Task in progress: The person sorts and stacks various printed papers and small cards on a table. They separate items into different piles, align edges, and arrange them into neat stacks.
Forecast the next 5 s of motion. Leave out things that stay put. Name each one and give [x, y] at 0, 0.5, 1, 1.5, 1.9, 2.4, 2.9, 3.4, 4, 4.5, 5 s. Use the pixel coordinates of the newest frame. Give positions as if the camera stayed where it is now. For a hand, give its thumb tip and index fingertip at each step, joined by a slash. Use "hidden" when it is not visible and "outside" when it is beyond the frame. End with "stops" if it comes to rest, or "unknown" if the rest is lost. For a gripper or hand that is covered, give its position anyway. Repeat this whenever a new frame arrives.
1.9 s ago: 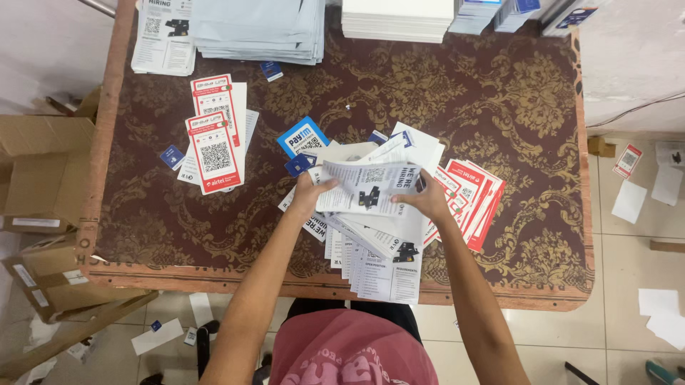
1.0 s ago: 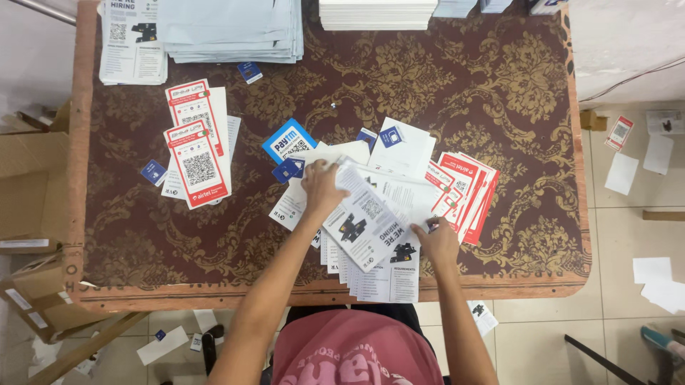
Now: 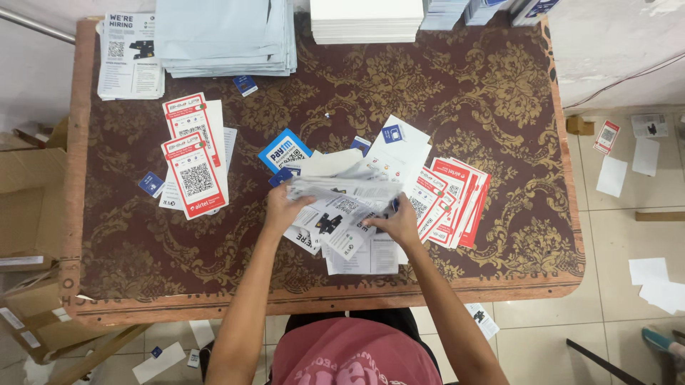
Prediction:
stack of hiring flyers: [342, 198] [337, 187] [338, 163] [331, 175] [320, 158] [297, 182] [299, 183] [305, 170] [301, 186] [305, 173] [300, 172]
bunch of small blue cards: [394, 205] [387, 177] [384, 173] [380, 168] [368, 144] [402, 104] [360, 181] [334, 227] [372, 195] [383, 197] [383, 197]
left hand: [314, 198]/[311, 184] [315, 198]/[316, 182] [313, 178]/[311, 160] [311, 183]/[310, 161] [305, 169]/[301, 162] [269, 179]/[264, 177] [237, 154]/[239, 158] [299, 140]/[279, 127] [267, 160]/[248, 148] [270, 182]/[252, 172] [277, 184]/[253, 183]
right hand: [364, 223]/[388, 193] [365, 192]/[372, 169] [365, 173]/[369, 154] [356, 182]/[352, 159] [345, 152]/[340, 141] [405, 71]/[397, 72] [341, 194]/[339, 196] [335, 206]/[330, 206] [368, 188]/[379, 180] [324, 162]/[344, 141] [325, 166]/[341, 148]

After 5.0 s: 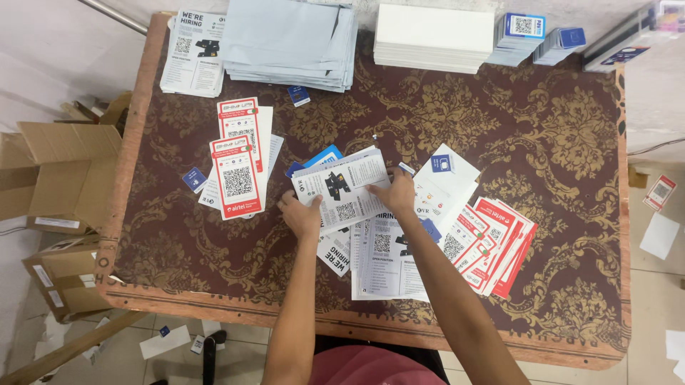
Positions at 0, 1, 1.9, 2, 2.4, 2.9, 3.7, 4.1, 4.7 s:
stack of hiring flyers: [342, 190] [347, 194] [169, 62] [169, 66] [191, 63] stops
bunch of red Airtel QR cards and flyers: [238, 171] [238, 171] [238, 171] [238, 171] [232, 182] [237, 164] [235, 149] [289, 193] [300, 195]
left hand: [318, 199]/[295, 194] [320, 207]/[316, 194] [167, 84]/[162, 87] [166, 82]/[154, 86] [235, 175]/[196, 167] [253, 164]/[213, 145] [227, 146]/[217, 137] [229, 191]/[219, 190] [284, 205]/[235, 190]
right hand: [369, 189]/[389, 173] [373, 199]/[371, 187] [299, 144]/[297, 139] [311, 150]/[309, 145] [288, 166]/[292, 159] [266, 167]/[277, 155] [296, 190]/[285, 179] [322, 190]/[324, 190] [339, 174]/[337, 174]

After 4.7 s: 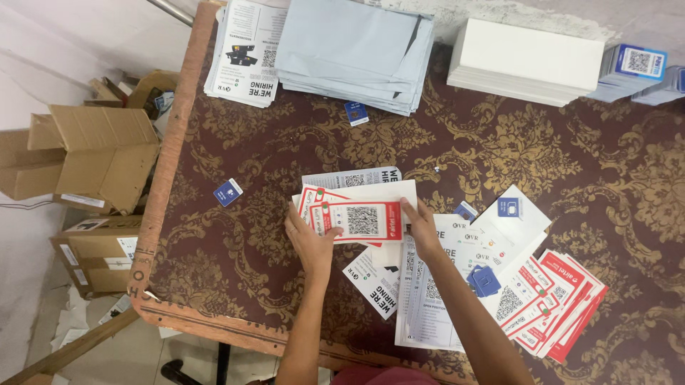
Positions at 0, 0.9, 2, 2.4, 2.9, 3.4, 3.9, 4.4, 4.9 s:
bunch of red Airtel QR cards and flyers: [356, 217] [363, 199] [405, 240] [383, 259] [452, 288] [444, 299] [427, 284] [420, 285] [347, 285]
bunch of small blue cards: [483, 281] [483, 281] [483, 281] [491, 294] [527, 280] [591, 311] stops
small blue card: hidden hidden hidden hidden hidden [524, 280] [524, 280] [524, 280] [528, 252]
left hand: [340, 228]/[292, 205] [326, 211]/[319, 211] [394, 243]/[366, 208] [362, 260]/[369, 235] [447, 274]/[472, 237] [461, 268]/[489, 225] [430, 279]/[405, 254] [426, 286]/[403, 266] [345, 284]/[343, 265]
right hand: [403, 202]/[399, 198] [454, 208]/[461, 199] [429, 242]/[463, 221] [472, 315]/[494, 269] [514, 280]/[523, 261] [479, 313]/[510, 302] [452, 308]/[476, 292] [462, 287]/[465, 279] [515, 257]/[520, 236]

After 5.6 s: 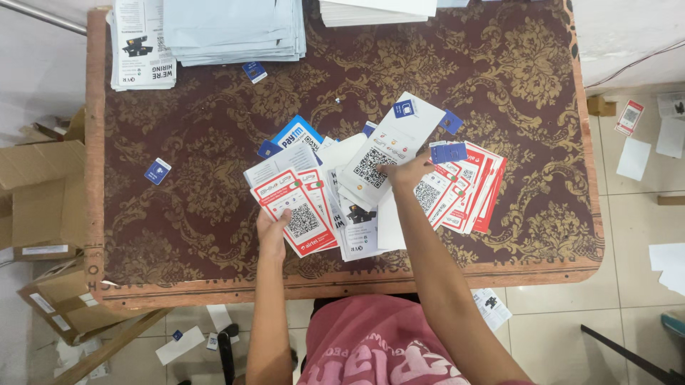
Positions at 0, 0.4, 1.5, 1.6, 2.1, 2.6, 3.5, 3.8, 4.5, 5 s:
bunch of red Airtel QR cards and flyers: [294, 211] [307, 197] [379, 224] [382, 212] [387, 212] [391, 207] [348, 203] [356, 213] [436, 212] [437, 216]
white BHIM UPI QR sheet: [390, 150] [420, 136] [469, 143] stops
blank white card: hidden hidden hidden hidden hidden hidden [368, 228] [368, 228] [371, 220] [346, 219]
left hand: [289, 209]/[283, 196] [301, 193]/[297, 178] [372, 210]/[371, 199] [372, 203]/[372, 190] [388, 206]/[345, 181] [384, 188]/[377, 161] [317, 211]/[321, 191] [330, 215]/[333, 204] [364, 229]/[359, 168] [323, 195]/[323, 188]
right hand: [378, 167]/[422, 151] [427, 159]/[432, 153] [418, 193]/[412, 199] [435, 190]/[417, 198] [397, 250]/[395, 250] [396, 223]/[399, 228] [379, 223]/[402, 186] [381, 223]/[380, 205] [446, 237]/[451, 231] [444, 242]/[454, 234]

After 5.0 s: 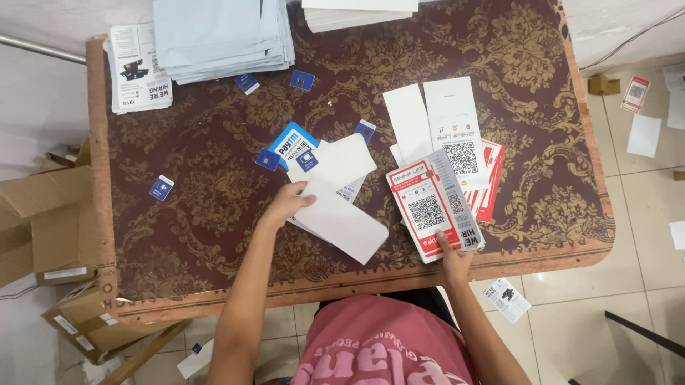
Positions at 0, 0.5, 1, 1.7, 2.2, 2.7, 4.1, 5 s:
bunch of red Airtel QR cards and flyers: [431, 209] [458, 206] [470, 214] [378, 194] [319, 197] [365, 211] [373, 185] [351, 190]
blue Paytm QR card: [293, 145] [293, 145] [293, 145] [293, 145] [293, 145] [301, 159] [365, 202] [355, 205]
blank white card: [338, 220] [378, 155] [407, 142] stops
hiring flyer with white card: [338, 180] [338, 180] [336, 188] [306, 206] hidden hidden hidden hidden
left hand: [314, 198]/[314, 190] [335, 166]/[319, 154] [316, 182]/[311, 170] [318, 207]/[308, 197] [319, 211]/[310, 201] [295, 141]/[278, 113] [350, 185]/[341, 168] [334, 203]/[331, 195]
right hand: [440, 234]/[450, 225] [456, 232]/[468, 228] [468, 242]/[486, 235] [383, 221]/[384, 214] [337, 238]/[333, 255] [383, 226]/[385, 219] [392, 207]/[394, 204] [454, 199]/[513, 200]

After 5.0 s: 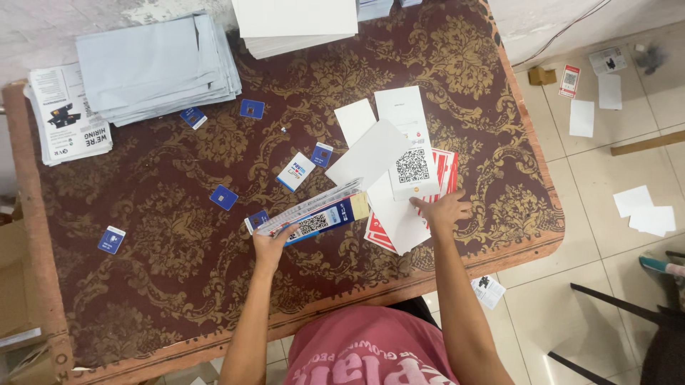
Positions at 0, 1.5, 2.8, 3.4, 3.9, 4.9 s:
bunch of red Airtel QR cards and flyers: [310, 211] [311, 211] [306, 221] [292, 211] [290, 203] [273, 207]
blue Paytm QR card: [318, 222] [336, 207] hidden hidden hidden hidden
pile of red Airtel QR cards: [437, 187] [265, 235] [281, 249] hidden hidden hidden
single red Airtel QR card: hidden [407, 198] [407, 198] [407, 198] [407, 198] [451, 163]
left hand: [295, 227]/[291, 219] [245, 217]/[262, 211] [270, 231]/[268, 221] [266, 230]/[261, 214] [274, 217]/[269, 206] [264, 231]/[259, 224]
right hand: [413, 202]/[466, 195] [325, 252]/[339, 231] [338, 222]/[339, 199] [320, 209]/[318, 197] [318, 202]/[313, 193] [466, 176]/[469, 175]

